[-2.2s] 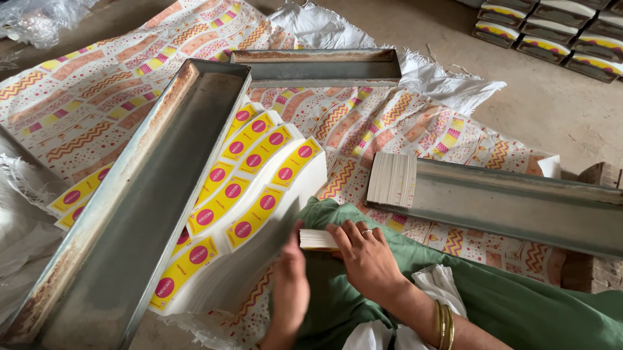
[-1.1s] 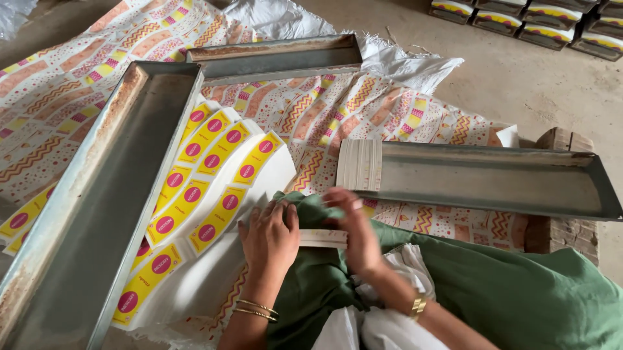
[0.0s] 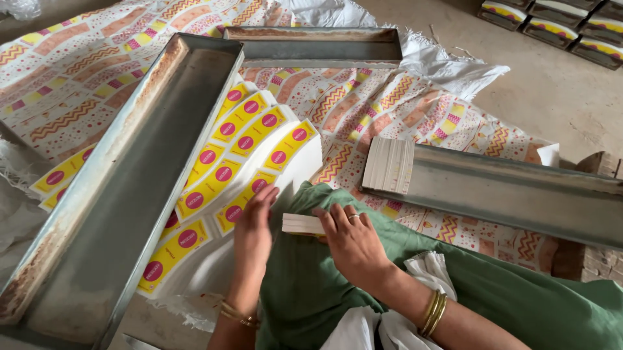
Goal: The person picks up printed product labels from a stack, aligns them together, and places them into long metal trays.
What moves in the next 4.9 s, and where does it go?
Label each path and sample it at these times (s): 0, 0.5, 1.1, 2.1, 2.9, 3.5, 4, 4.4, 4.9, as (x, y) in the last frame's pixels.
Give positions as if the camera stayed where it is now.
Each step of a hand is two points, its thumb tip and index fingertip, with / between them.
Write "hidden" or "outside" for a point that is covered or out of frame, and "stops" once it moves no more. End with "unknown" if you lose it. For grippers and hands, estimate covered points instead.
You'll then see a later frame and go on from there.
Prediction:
bundle of yellow and pink labels: (310, 226) (304, 224) (318, 228) (438, 161) (417, 165) stops
left hand: (267, 201)/(278, 188) (262, 227)/(276, 205) (325, 237)/(311, 194) (413, 147)/(413, 130) (412, 190)/(417, 154) (430, 180)/(430, 141) (426, 170)/(422, 136) (423, 158)/(414, 133) (400, 184)/(428, 148)
right hand: (330, 237)/(320, 207) (317, 236)/(316, 209) (326, 237)/(319, 209) (438, 164)/(442, 167) (431, 154)/(430, 157) (427, 160)/(422, 153) (423, 170)/(422, 152) (417, 182)/(423, 148) (416, 176)/(422, 148)

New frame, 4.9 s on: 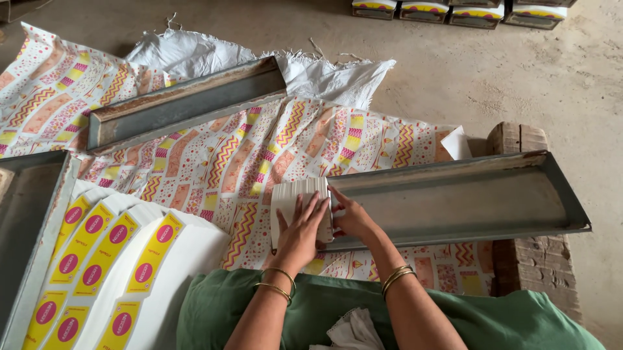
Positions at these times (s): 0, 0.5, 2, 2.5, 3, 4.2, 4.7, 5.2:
bundle of yellow and pink labels: (155, 253) (155, 253) (155, 253) (155, 253) (155, 253) (163, 257) (159, 260) (153, 269)
left hand: (313, 242)/(327, 195) (339, 215)/(333, 184) (246, 325)/(242, 323) (244, 324)/(241, 321) (200, 283)/(195, 278) (122, 248)/(120, 223) (121, 249)/(119, 222) (126, 244)/(128, 220)

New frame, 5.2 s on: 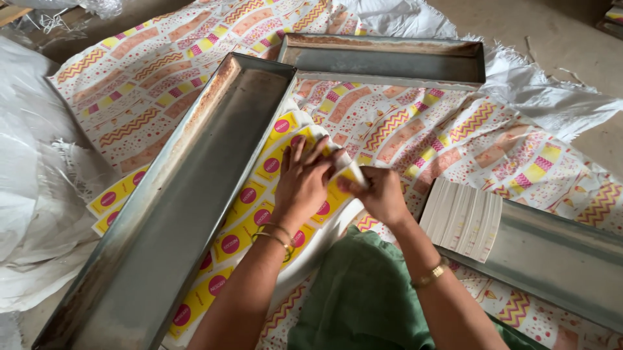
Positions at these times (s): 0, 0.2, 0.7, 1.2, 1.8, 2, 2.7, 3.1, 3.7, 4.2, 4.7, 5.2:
bundle of yellow and pink labels: (336, 194) (334, 192) (332, 196) (408, 213) (384, 312) (359, 303) (353, 301) (354, 299) (391, 310) (387, 308) (379, 294) (556, 266)
left hand: (329, 163)/(340, 143) (308, 152)/(317, 135) (288, 188)/(277, 164) (284, 194)/(275, 172) (350, 298)/(362, 276) (345, 299)/(347, 271) (297, 300)/(315, 257) (325, 289)/(325, 251) (367, 247)/(364, 247) (364, 250)/(367, 241) (350, 279)/(360, 251) (462, 230)/(468, 202)
right hand: (342, 179)/(347, 176) (340, 181)/(344, 178) (332, 200)/(335, 196) (410, 216)/(405, 207) (391, 334)/(414, 291) (368, 308)/(366, 274) (357, 301)/(363, 278) (360, 302)/(364, 280) (464, 292)/(413, 253) (381, 315)/(390, 280) (387, 304)/(390, 276) (532, 269)/(543, 260)

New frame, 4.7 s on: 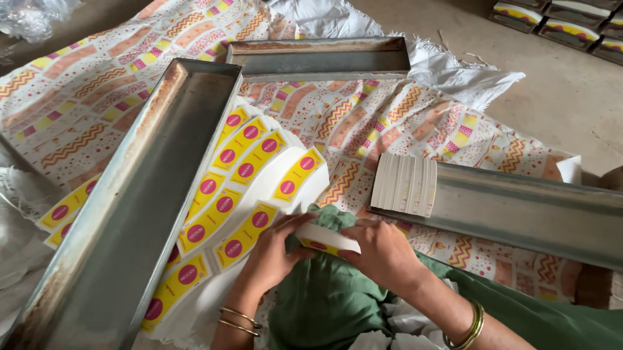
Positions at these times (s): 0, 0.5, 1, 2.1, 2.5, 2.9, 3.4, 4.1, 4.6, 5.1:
bundle of yellow and pink labels: (328, 240) (453, 195) (447, 181) (438, 180) (438, 180) (442, 180) (440, 182) (441, 181) (439, 181) (438, 192)
left hand: (307, 241)/(310, 214) (389, 181)/(388, 157) (428, 163)/(422, 149) (435, 215)/(434, 168) (427, 205)/(431, 170) (433, 202)/(439, 166) (442, 186)/(436, 156) (428, 208)/(462, 181) (442, 195)/(443, 160) (429, 196)/(430, 177)
right hand: (342, 256)/(340, 233) (451, 204)/(458, 197) (445, 186)/(455, 185) (443, 170)/(437, 171) (440, 173)/(435, 167) (437, 182)/(438, 166) (433, 194)/(437, 167) (439, 193)/(438, 164) (433, 195)/(437, 165) (436, 202)/(438, 173)

